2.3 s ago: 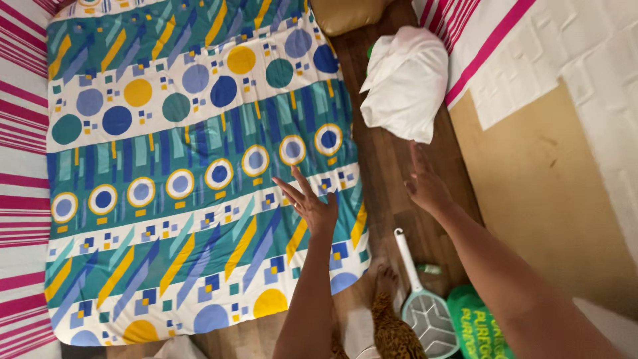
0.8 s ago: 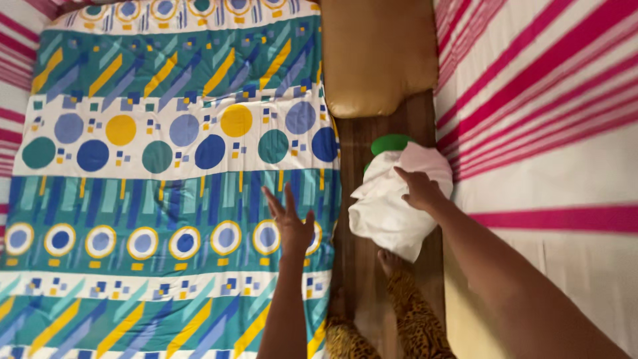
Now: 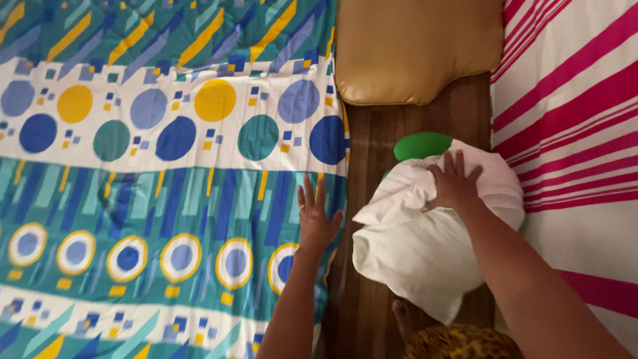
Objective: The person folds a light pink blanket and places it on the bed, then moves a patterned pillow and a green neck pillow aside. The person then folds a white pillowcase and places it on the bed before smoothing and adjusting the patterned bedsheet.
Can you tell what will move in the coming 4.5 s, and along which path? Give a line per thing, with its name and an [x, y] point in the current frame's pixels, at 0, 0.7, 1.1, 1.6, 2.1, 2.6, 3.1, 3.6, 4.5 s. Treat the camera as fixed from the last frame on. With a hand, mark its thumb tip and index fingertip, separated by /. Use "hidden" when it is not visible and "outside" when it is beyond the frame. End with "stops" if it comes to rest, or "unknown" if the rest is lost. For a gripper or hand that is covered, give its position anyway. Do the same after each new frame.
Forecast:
pillow in white pillowcase: [434, 229] [390, 228] [237, 169] [213, 217] [212, 214] [206, 256] [207, 243] outside outside
green neck pillow: [423, 147] [423, 147] [423, 147] [406, 166] [380, 79] [247, 191] [263, 188] [132, 277] [167, 306]
left hand: [340, 213]/[322, 180] [368, 201]/[362, 180] [231, 186]/[216, 168] [235, 256]/[237, 241] [184, 254]/[181, 244] [203, 292]/[186, 280] [233, 231]/[221, 238] [84, 348]/[86, 335] [144, 280]/[116, 279]
right hand: [425, 213]/[429, 167] [337, 196]/[339, 186] [406, 134]/[418, 118] [415, 159]/[418, 161] [368, 95]/[377, 79] [272, 213]/[255, 208] [294, 203]/[269, 189] [197, 273]/[164, 284] [219, 316]/[187, 320]

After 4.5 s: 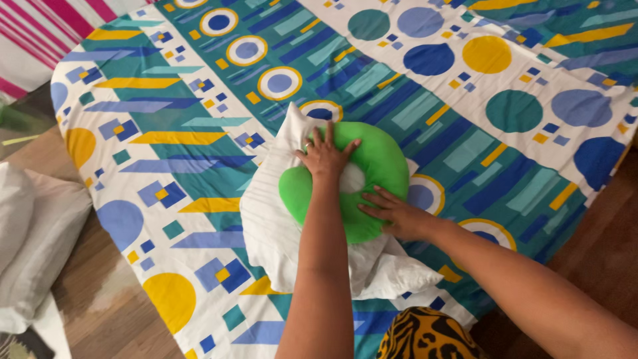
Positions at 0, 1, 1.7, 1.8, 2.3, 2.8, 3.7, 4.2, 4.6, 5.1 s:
green neck pillow: [354, 179] [312, 176] [299, 79] [221, 183] [276, 166] [257, 181] [240, 140] [266, 144] [294, 105] [295, 155]
left hand: [359, 140]/[327, 122] [375, 228]/[347, 184] [142, 209]/[175, 194] [135, 211]/[181, 168] [320, 214]/[293, 178] [320, 207]/[288, 181] [133, 240]/[163, 195] [234, 198]/[225, 198] [247, 203]/[206, 175] [214, 199]/[206, 189]
right hand: [384, 228]/[358, 206] [334, 123]/[324, 127] [298, 124]/[288, 101] [290, 192]/[255, 184] [283, 115]/[271, 112] [295, 146]/[278, 122] [267, 185]/[237, 157] [286, 127]/[273, 96] [340, 73]/[311, 71] [316, 101]/[308, 106]

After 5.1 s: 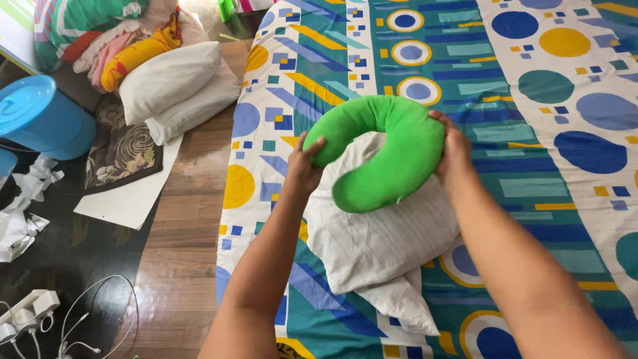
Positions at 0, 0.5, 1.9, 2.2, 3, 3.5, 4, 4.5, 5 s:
pillow in white pillowcase: [381, 227] [381, 227] [381, 227] [370, 207] [372, 200] [373, 192] [376, 190] [377, 197] [386, 80]
green neck pillow: [389, 150] [337, 112] [188, 159] stops
left hand: [310, 136]/[310, 127] [281, 131]/[284, 124] [220, 155]/[224, 169] [320, 172]/[300, 176] [304, 210]/[300, 210] [295, 205]/[293, 203] [415, 192]/[416, 167] [321, 170]/[315, 176] [311, 127]/[301, 111]
right hand: [437, 115]/[427, 115] [391, 137]/[370, 139] [308, 173]/[308, 161] [404, 162]/[420, 145] [416, 160]/[416, 141] [387, 174]/[402, 148] [380, 211]/[382, 188] [422, 218]/[442, 211] [445, 124]/[484, 103]

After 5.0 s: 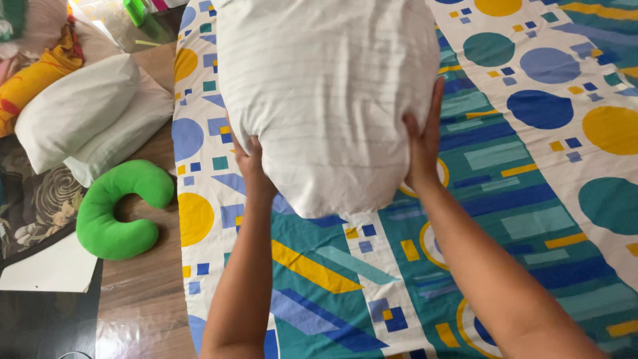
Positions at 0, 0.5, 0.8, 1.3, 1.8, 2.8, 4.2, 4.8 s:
pillow in white pillowcase: [329, 100] [328, 131] [328, 132] [319, 140] [325, 108] outside [316, 182] [325, 194]
left hand: [258, 142]/[243, 123] [297, 163]/[292, 166] [286, 152]/[286, 139] [262, 200]/[239, 214] [208, 107]/[220, 114] outside [334, 163]/[315, 135] [291, 195]/[264, 204]
right hand: [405, 114]/[441, 84] [355, 178]/[363, 170] [371, 153]/[370, 144] [386, 152]/[387, 142] [412, 65]/[405, 62] unknown

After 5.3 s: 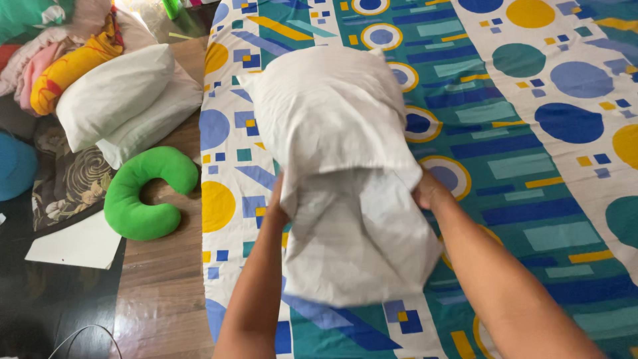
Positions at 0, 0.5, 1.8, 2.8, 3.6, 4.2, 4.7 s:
pillow in white pillowcase: [339, 150] [334, 120] [333, 128] [337, 175] [335, 169] [343, 169] [339, 173]
left hand: [302, 176]/[307, 178] [252, 142]/[259, 149] [337, 142]/[330, 148] [337, 133]/[338, 128] [294, 155]/[292, 123] [349, 169]/[341, 156] [319, 174]/[315, 167]
right hand: [393, 169]/[394, 173] [427, 134]/[420, 127] [356, 216]/[355, 204] [396, 187]/[377, 174] [349, 149]/[345, 133] [385, 157]/[380, 148] [382, 170]/[380, 163]

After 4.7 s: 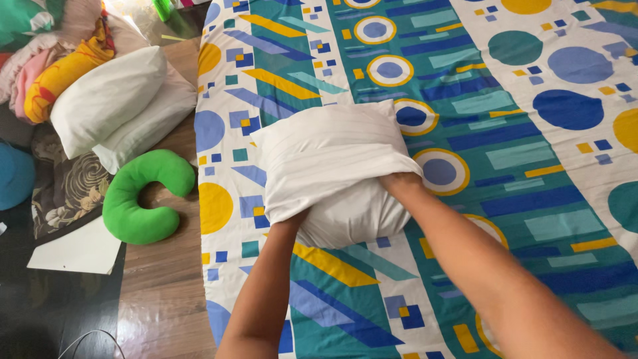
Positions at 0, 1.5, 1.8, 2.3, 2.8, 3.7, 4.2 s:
pillow in white pillowcase: [337, 170] [333, 173] [336, 168] [339, 167] [339, 164] [338, 179] [337, 183]
left hand: [316, 171]/[313, 164] [324, 145]/[324, 134] [341, 134]/[361, 139] [376, 157]/[370, 140] [384, 163]/[380, 154] [348, 172]/[343, 165] [322, 217]/[276, 196]
right hand: [380, 165]/[379, 158] [378, 173]/[377, 161] [373, 173]/[380, 145] [397, 159]/[391, 136] [358, 215]/[347, 202] [337, 199]/[333, 184] [367, 195]/[386, 160]

